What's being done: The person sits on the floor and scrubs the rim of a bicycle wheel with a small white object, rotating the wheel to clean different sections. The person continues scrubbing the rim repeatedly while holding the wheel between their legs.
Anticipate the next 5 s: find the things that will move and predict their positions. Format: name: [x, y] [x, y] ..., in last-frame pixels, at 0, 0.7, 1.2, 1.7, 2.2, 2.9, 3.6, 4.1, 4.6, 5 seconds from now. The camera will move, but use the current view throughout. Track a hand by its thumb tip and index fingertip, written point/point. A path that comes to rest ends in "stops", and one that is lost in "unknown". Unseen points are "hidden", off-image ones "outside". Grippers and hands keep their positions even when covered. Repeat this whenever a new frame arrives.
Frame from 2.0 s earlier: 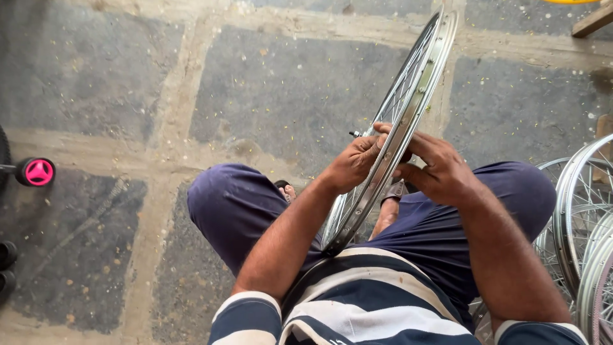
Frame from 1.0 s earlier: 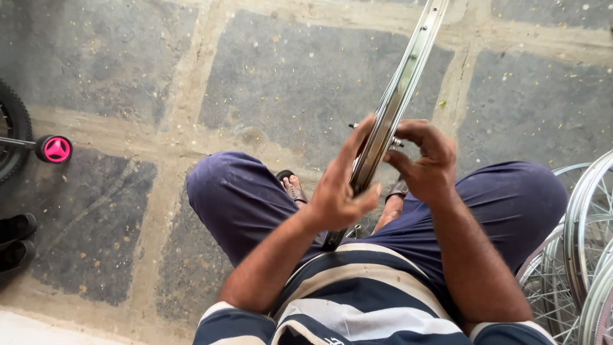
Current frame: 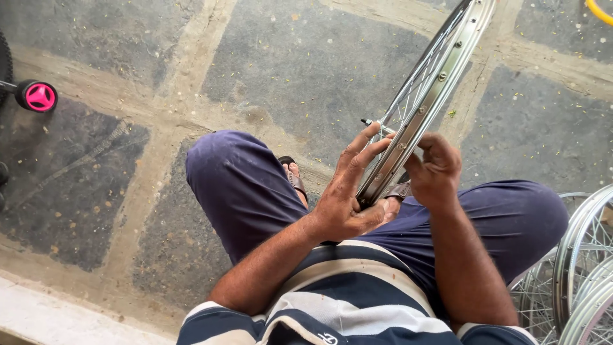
left hand: [390, 204]/[385, 139] [388, 203]/[369, 132] [384, 207]/[365, 134] [391, 205]/[371, 135] [386, 207]/[368, 135] stops
right hand: [401, 144]/[404, 135] [396, 144]/[402, 138] [413, 160]/[396, 132] [391, 169]/[395, 130] [397, 148]/[393, 139] [391, 151]/[403, 145] [410, 167]/[396, 134] [397, 155]/[403, 147] [389, 163]/[400, 141] [399, 159]/[402, 150]

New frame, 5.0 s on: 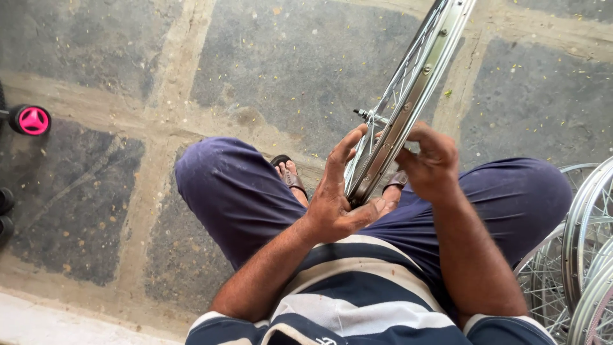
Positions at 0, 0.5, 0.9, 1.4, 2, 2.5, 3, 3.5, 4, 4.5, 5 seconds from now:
silver spoked bicycle wheel: [396, 115] [396, 115] [394, 115] [394, 111] [399, 109] [408, 112] stops
left hand: [377, 202]/[354, 131] [384, 203]/[357, 132] [396, 183]/[363, 102] [380, 190]/[380, 112] [385, 195]/[381, 127] [383, 194]/[385, 125] [381, 193]/[382, 129] [381, 194]/[380, 129] [400, 194]/[387, 132] [397, 193]/[385, 132] [392, 192]/[384, 134]
right hand: [389, 147]/[391, 137] [363, 142]/[403, 134] [403, 150]/[393, 142] [405, 130]/[410, 123] [387, 114]/[421, 132] [399, 145]/[391, 105] [377, 123]/[390, 111] [388, 118]/[406, 106] [425, 135]/[415, 107] [379, 131]/[385, 111] [391, 143]/[379, 127]

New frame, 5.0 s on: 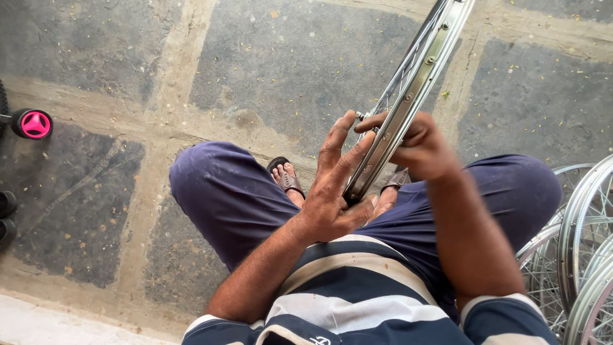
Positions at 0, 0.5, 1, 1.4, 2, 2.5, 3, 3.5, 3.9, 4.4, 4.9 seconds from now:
silver spoked bicycle wheel: [393, 117] [393, 119] [396, 115] [378, 123] [380, 119] [409, 110] [408, 111] [409, 115] [418, 115] [416, 111] [412, 117]
left hand: [383, 197]/[370, 139] [387, 201]/[371, 140] [368, 212]/[362, 157] [375, 197]/[364, 131] [385, 196]/[356, 126] [446, 109]/[438, 4] [370, 206]/[372, 157] [371, 210]/[374, 165] [375, 211]/[378, 167] [375, 209]/[379, 160] [371, 206]/[372, 156]
right hand: [380, 147]/[369, 132] [371, 141]/[384, 120] [409, 134]/[405, 111] [394, 163]/[401, 152] [361, 154]/[373, 131] [399, 147]/[394, 131] [406, 145]/[411, 128] [418, 148]/[416, 126] [425, 146]/[417, 128] [405, 144]/[406, 125] [419, 138]/[402, 110]

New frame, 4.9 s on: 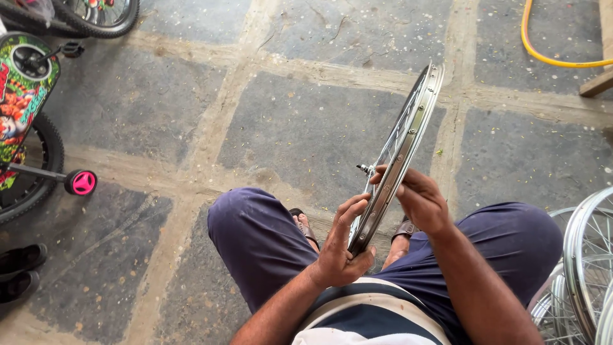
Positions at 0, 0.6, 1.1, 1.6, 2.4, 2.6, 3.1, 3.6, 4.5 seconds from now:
silver spoked bicycle wheel: [390, 172] [397, 173] [397, 174] [388, 181] [383, 184] stops
left hand: [367, 249]/[363, 201] [374, 195]/[383, 173] [372, 194]/[389, 185] [369, 203]/[386, 196] [368, 207]/[383, 201] [369, 202]/[379, 205] [373, 208]/[389, 214] [346, 203]/[381, 219] [365, 210]/[380, 202]
right hand: [398, 189]/[383, 169] [391, 204]/[391, 176] [383, 204]/[391, 185] [368, 199]/[386, 197] [374, 216]/[376, 202] [368, 201]/[387, 208] [382, 228]/[383, 202] [361, 208]/[379, 205] [373, 219]/[374, 202]

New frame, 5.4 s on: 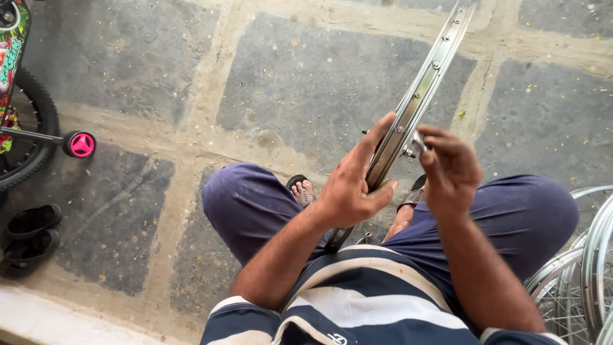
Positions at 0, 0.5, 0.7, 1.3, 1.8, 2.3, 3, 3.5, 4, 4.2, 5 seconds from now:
silver spoked bicycle wheel: [397, 134] [396, 136] [392, 135] [376, 140] [378, 141] [378, 143] [390, 129] [394, 131] [393, 139] stops
small silvery-white spoke key: [419, 142] [403, 147] hidden hidden hidden hidden hidden hidden hidden hidden hidden
left hand: [392, 186]/[384, 113] [394, 194]/[368, 129] [386, 198]/[363, 133] [382, 199]/[352, 131] [388, 198]/[358, 132] [379, 184]/[367, 124] [399, 176]/[395, 119] [399, 150]/[407, 123] [399, 169]/[398, 123] [396, 171]/[392, 122] [396, 171]/[391, 117]
right hand: [422, 161]/[423, 150] [388, 146]/[384, 127] [373, 148]/[391, 147] [365, 143]/[380, 128] [375, 138]/[375, 117] [379, 151]/[390, 129] [356, 190]/[355, 168] [325, 199]/[327, 190] [303, 206]/[329, 181] [307, 196]/[324, 176] [302, 201]/[314, 175]

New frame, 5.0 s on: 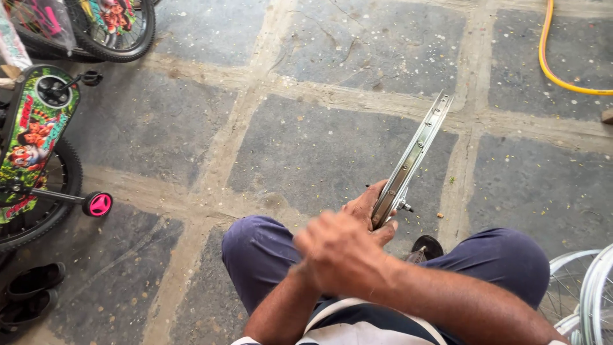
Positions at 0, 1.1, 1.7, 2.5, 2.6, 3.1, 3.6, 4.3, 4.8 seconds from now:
silver spoked bicycle wheel: [389, 196] [373, 187] [373, 195] [378, 200] [379, 199] [379, 196] [374, 194] [369, 200] [372, 198]
left hand: [392, 224]/[386, 180] [374, 232]/[354, 185] [386, 236]/[357, 179] [381, 242]/[355, 188] [380, 244]/[355, 187] [377, 237]/[358, 178] [369, 225]/[357, 170] [373, 245]/[347, 193] [376, 252]/[348, 194]
right hand: [308, 252]/[320, 229] [360, 202]/[383, 211] [395, 215]/[377, 201] [358, 211]/[362, 192] [362, 210]/[360, 200] [379, 220]/[371, 206] [396, 220]/[397, 210] [355, 219]/[376, 211] [386, 222]/[363, 208]

